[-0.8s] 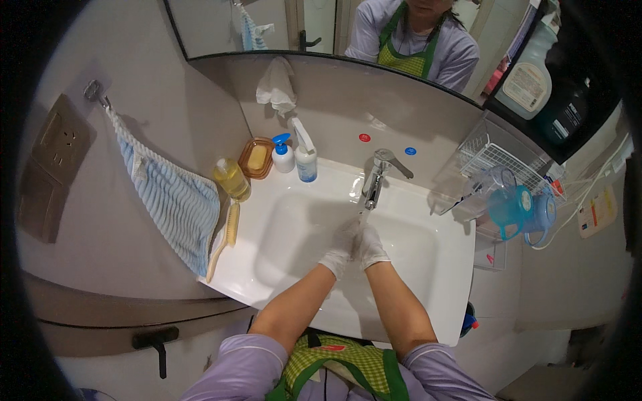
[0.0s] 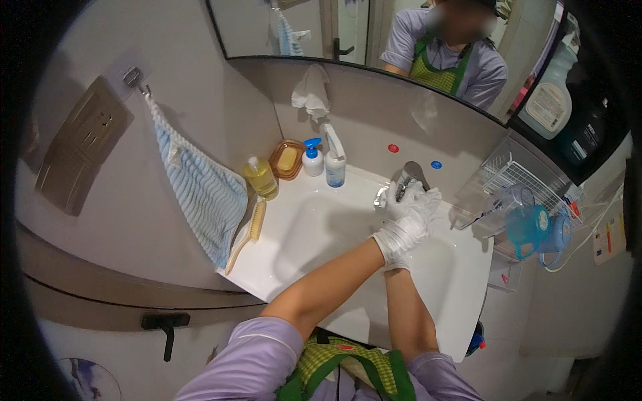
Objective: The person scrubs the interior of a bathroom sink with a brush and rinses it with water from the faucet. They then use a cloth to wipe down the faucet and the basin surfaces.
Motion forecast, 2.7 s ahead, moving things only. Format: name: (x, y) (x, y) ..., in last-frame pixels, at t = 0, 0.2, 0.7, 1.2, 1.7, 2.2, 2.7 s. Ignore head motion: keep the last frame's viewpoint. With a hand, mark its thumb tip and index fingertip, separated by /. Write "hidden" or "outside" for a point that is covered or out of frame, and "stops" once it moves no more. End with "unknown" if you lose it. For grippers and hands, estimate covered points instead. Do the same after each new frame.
white cloth: hidden hidden hidden (370, 257) (411, 252) (390, 276) (407, 297)
left hand: (400, 183)/(421, 173) (412, 239)/(410, 216) (374, 288)/(366, 271) (376, 290)/(370, 257) (366, 260)/(372, 247) (379, 276)/(381, 268) (386, 285)/(382, 285)
right hand: (398, 215)/(386, 210) (396, 224)/(384, 222) (368, 254)/(360, 254) (371, 246)/(365, 258) (401, 252)/(393, 254) (407, 263)/(389, 256) (418, 300)/(413, 296)

